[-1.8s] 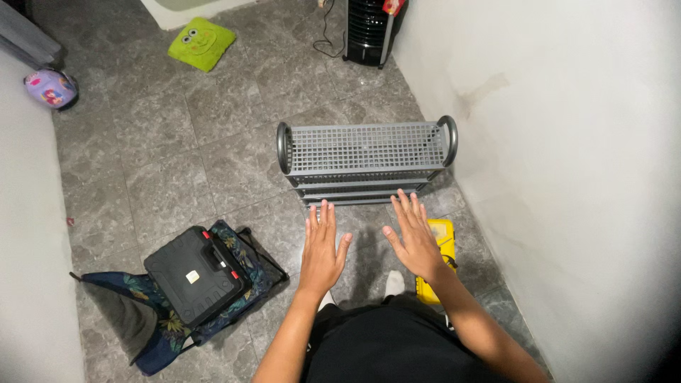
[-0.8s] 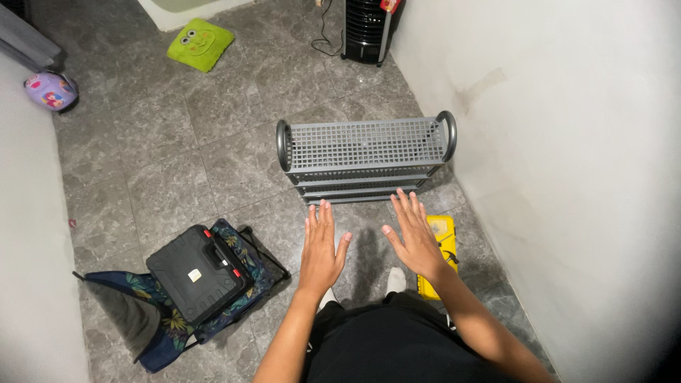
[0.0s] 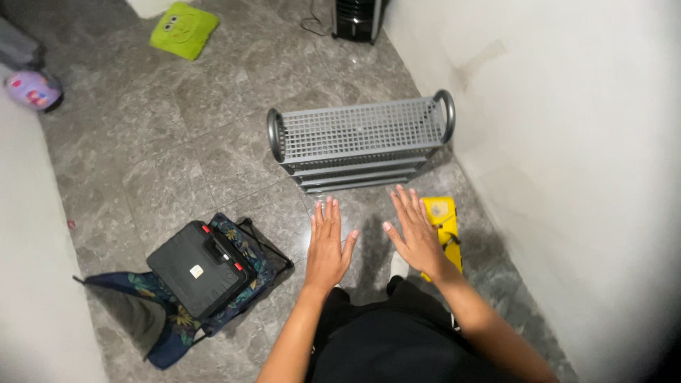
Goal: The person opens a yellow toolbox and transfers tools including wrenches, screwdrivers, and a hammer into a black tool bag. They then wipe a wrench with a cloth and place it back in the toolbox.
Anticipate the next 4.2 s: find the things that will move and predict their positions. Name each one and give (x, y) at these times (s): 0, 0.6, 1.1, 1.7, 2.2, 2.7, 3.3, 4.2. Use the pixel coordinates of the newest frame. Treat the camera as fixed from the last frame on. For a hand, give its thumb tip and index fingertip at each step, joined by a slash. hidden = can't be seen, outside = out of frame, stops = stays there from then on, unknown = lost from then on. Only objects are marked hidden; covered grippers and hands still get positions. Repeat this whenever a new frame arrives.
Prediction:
yellow and black toolbox: (443, 236) (443, 236) (443, 236) (443, 236) (443, 236) (443, 236) (408, 221) (398, 197)
red-handled screwdriver: hidden (400, 195) (400, 195) (411, 213) (402, 220) (371, 220) (355, 221) (318, 234)
black-handled claw hammer: (450, 240) (450, 240) (450, 240) (450, 240) (412, 240) (372, 237) (359, 237) (332, 249)
left hand: (356, 232)/(333, 200) (363, 213)/(361, 183) (382, 216)/(379, 209) (404, 224)/(402, 216) (398, 232)/(396, 227) (375, 230)/(373, 230) (362, 232)/(361, 233) (332, 234)/(329, 236)
right hand: (386, 225)/(395, 191) (378, 218)/(396, 201) (401, 238)/(403, 240) (411, 242)/(416, 249) (404, 241)/(409, 244) (384, 237)/(384, 236) (405, 229)/(412, 236) (397, 201)/(404, 208)

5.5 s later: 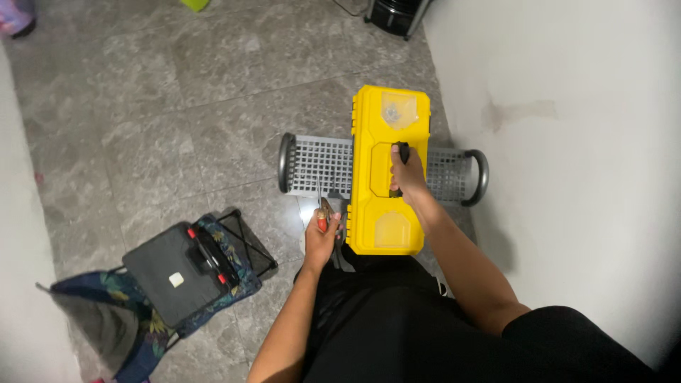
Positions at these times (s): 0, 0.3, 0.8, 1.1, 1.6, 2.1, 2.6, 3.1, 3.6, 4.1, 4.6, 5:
red-handled screwdriver: (321, 216) (315, 205) (322, 192) (335, 188) (377, 173) (383, 177) (389, 176) (391, 177) (393, 176) (394, 180) (393, 181) (352, 182)
black-handled claw hammer: (332, 229) (325, 217) (335, 207) (346, 202) (383, 192) (388, 193) (389, 191) (388, 190) (388, 191) (388, 196) (389, 197) (357, 200)
left hand: (337, 215)/(334, 217) (328, 205)/(326, 208) (336, 195)/(335, 195) (352, 190)/(347, 195) (407, 189)/(388, 182) (402, 191)/(392, 187) (406, 188)/(395, 180) (405, 186)/(392, 177) (406, 187)/(395, 181) (407, 189)/(396, 182) (408, 192)/(398, 182) (368, 190)/(367, 184)
right hand: (394, 149)/(399, 158) (396, 153)/(401, 161) (411, 149)/(411, 160) (413, 154)/(405, 158) (398, 160)/(401, 166) (427, 124)/(413, 133) (421, 129)/(413, 142) (427, 130)/(426, 129) (422, 198)/(404, 206) (421, 214)/(418, 211) (431, 225)/(427, 216) (417, 209)/(417, 198)

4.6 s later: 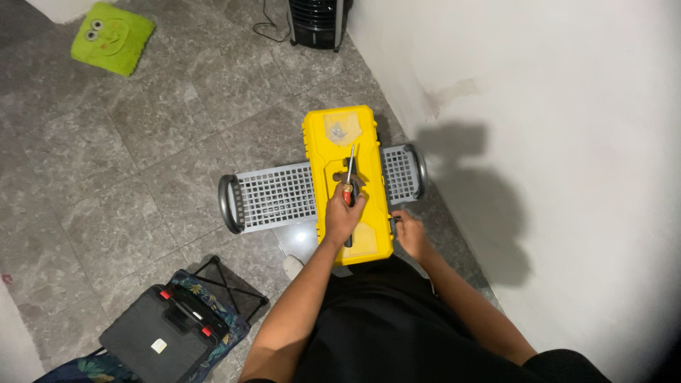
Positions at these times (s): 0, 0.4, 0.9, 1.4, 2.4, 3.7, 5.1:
yellow and black toolbox: (348, 184) (349, 183) (316, 189) (336, 181) (327, 185) (321, 184) (321, 184)
red-handled screwdriver: (348, 188) (308, 195) (260, 212) (260, 214) (266, 242) (278, 208) (293, 203)
black-handled claw hammer: (347, 204) (316, 213) hidden hidden (278, 272) (276, 214) (270, 211)
black tool tray with small tools: hidden hidden (352, 175) (352, 175) (352, 175) (347, 171) (345, 159)
left hand: (364, 196)/(354, 188) (324, 202)/(322, 196) (269, 211)/(269, 212) (263, 209)/(265, 215) (265, 243)/(273, 242) (274, 212)/(268, 203) (316, 219)/(317, 212)
right hand: (400, 222)/(395, 214) (377, 211)/(377, 199) (259, 244)/(269, 225) (326, 191)/(329, 180) (380, 173)/(386, 161) (342, 173)/(350, 160) (336, 154)/(338, 161)

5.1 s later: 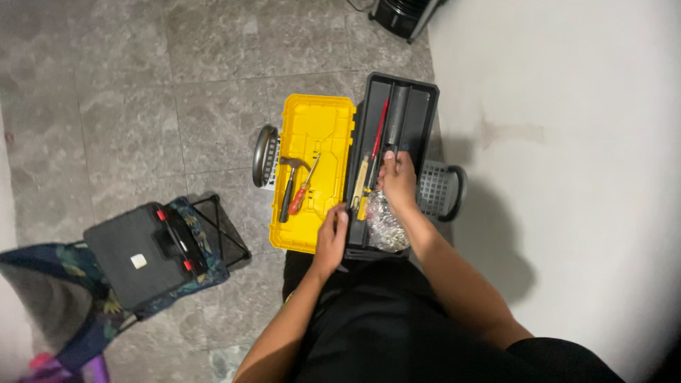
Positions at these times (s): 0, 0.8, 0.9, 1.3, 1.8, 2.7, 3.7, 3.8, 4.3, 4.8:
black tool tray with small tools: (392, 163) (215, 280) (204, 312) (222, 322) (272, 284) (263, 283) stops
bunch of silver T-handle wrenches: hidden (373, 213) (373, 213) (373, 213) (373, 213) (373, 213) (373, 213) (373, 213) (349, 235) (356, 229)
left hand: (343, 214)/(344, 206) (216, 349)/(222, 334) (205, 379)/(213, 363) outside/(220, 382) (235, 337)/(234, 338) (242, 313)/(240, 312) (296, 322)/(295, 311) (309, 309)/(309, 300) (363, 223)/(345, 211) (365, 224)/(351, 215)
right hand: (385, 154)/(383, 161) (213, 283)/(215, 273) (203, 310)/(204, 301) (225, 314)/(231, 307) (275, 277)/(277, 275) (279, 267)/(280, 266) (331, 302)/(330, 296) (356, 283)/(355, 282) (377, 252)/(380, 246) (388, 256)/(390, 249)

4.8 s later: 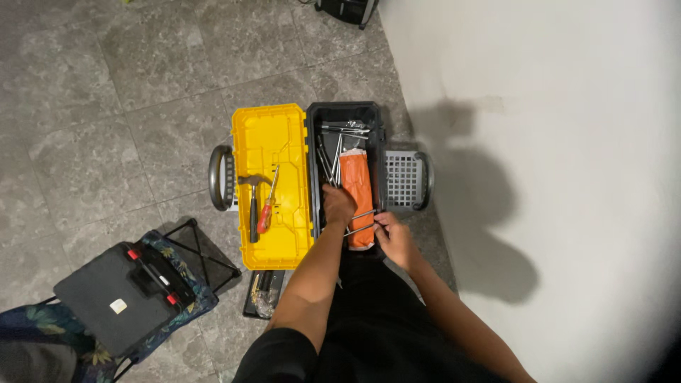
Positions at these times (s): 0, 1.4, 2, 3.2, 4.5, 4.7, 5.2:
bunch of silver T-handle wrenches: (335, 202) (193, 307) (132, 362) (191, 321) (70, 341) (79, 334) (92, 327)
left hand: (345, 196)/(328, 188) (201, 296)/(194, 287) (144, 356)/(137, 352) (198, 322)/(198, 323) (82, 336)/(77, 339) (88, 329)/(85, 333) (90, 324)/(86, 332)
right hand: (375, 225)/(377, 218) (282, 253)/(283, 244) (234, 327)/(234, 320) (261, 312)/(264, 313) (149, 333)/(153, 325) (142, 332)/(146, 321) (129, 335)/(132, 332)

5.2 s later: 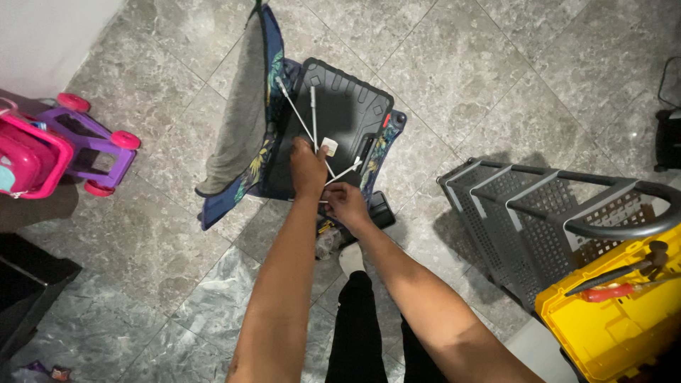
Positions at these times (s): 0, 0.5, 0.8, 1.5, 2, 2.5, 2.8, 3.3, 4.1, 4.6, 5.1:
bunch of silver T-handle wrenches: (316, 149) (326, 159) (325, 152) (322, 150) (325, 159) stops
bunch of silver T-handle wrenches: outside outside outside outside outside outside outside outside (640, 325) outside outside
left hand: (326, 148)/(309, 147) (314, 146)/(307, 160) (312, 135)/(308, 151) (312, 137)/(289, 140) (314, 145)/(288, 144) (515, 276)/(490, 233) outside outside outside outside outside
right hand: (327, 194)/(326, 191) (342, 190)/(355, 178) (353, 172)/(353, 168) (363, 173)/(369, 160) (366, 185)/(374, 168) (497, 270)/(528, 241) (638, 373)/(643, 358) (634, 354)/(632, 344) (661, 291)/(645, 290) outside outside

